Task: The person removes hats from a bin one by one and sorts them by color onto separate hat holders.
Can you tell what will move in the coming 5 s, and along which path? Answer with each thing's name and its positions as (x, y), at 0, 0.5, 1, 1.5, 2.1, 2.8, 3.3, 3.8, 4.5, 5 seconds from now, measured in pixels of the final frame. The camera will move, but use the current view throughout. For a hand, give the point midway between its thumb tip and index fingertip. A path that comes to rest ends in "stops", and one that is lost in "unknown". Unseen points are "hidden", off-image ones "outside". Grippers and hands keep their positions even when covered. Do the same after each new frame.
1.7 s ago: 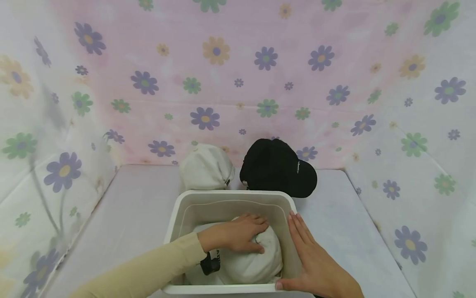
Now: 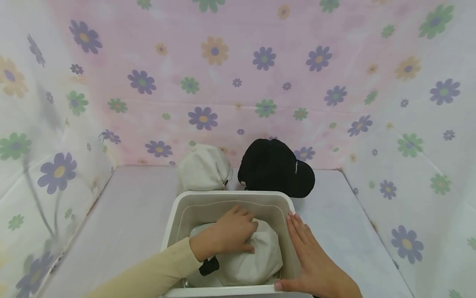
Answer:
white baseball cap with black lettering: (244, 256) (246, 254) (248, 241) (249, 213) (207, 132) (210, 169) (208, 173) (206, 173) (200, 170) (200, 170)
left hand: (250, 241) (257, 232) (257, 210) (247, 175) (202, 97) (216, 144) (211, 149) (208, 148) (190, 138) (151, 158)
right hand: (276, 249) (277, 249) (278, 248) (278, 248) (278, 249) (277, 248) (277, 248) (277, 249) (278, 248) (256, 188)

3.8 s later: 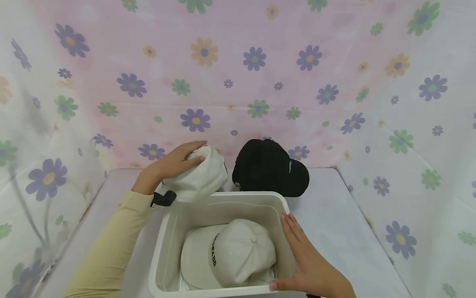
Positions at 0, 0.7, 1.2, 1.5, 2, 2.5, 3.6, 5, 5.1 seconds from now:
left hand: (201, 150) (182, 140) (144, 161) (148, 176) (144, 189) (153, 184) (155, 174) (165, 179) (163, 178)
right hand: (271, 249) (272, 248) (248, 188) (226, 142) (214, 159) (215, 162) (203, 168) (209, 166) (209, 163)

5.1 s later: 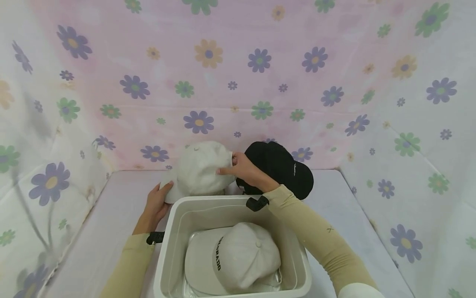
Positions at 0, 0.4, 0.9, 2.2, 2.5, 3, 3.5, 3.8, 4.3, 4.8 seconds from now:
left hand: (165, 179) (166, 179) (169, 182) (149, 190) (136, 181) (149, 161) (205, 175) (242, 194) (264, 212) (267, 231)
right hand: (213, 165) (213, 164) (211, 169) (236, 175) (256, 192) (274, 220) (275, 241) (277, 249) (278, 255) (278, 255)

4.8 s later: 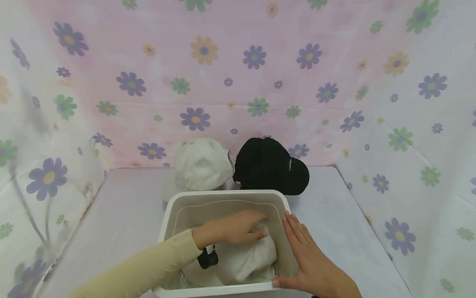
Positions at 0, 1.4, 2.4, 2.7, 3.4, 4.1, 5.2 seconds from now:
white baseball cap with black lettering: (234, 257) (238, 256) (243, 246) (243, 239) (204, 131) (206, 153) (206, 164)
left hand: (263, 226) (255, 237) (259, 213) (258, 202) (198, 89) (204, 126) (206, 141)

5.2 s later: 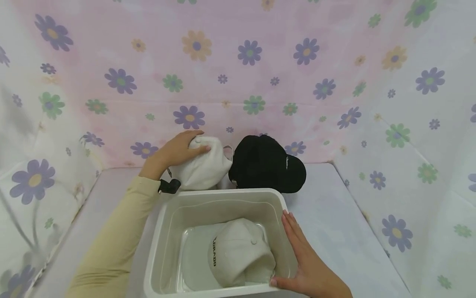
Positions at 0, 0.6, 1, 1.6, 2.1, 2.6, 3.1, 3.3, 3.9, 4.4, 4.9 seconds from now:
white baseball cap with black lettering: (201, 164) (192, 167) (192, 167) (192, 167) (191, 165) (190, 160) (190, 154) (191, 156) (192, 163) stops
left hand: (201, 140) (162, 142) (141, 161) (147, 185) (149, 189) (151, 173) (154, 164) (155, 165) (157, 172) (158, 172) (165, 181)
right hand: (272, 247) (273, 250) (273, 248) (220, 164) (212, 164) (208, 147) (208, 138) (205, 146) (205, 160) stops

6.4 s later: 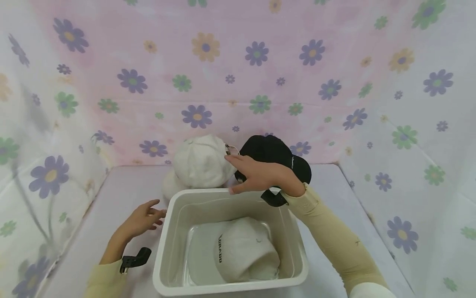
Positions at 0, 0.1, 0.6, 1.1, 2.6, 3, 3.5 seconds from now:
left hand: (159, 207) (157, 208) (150, 198) (172, 181) (270, 216) (268, 247) (259, 252)
right hand: (222, 173) (221, 175) (238, 197) (273, 224) (274, 247) stops

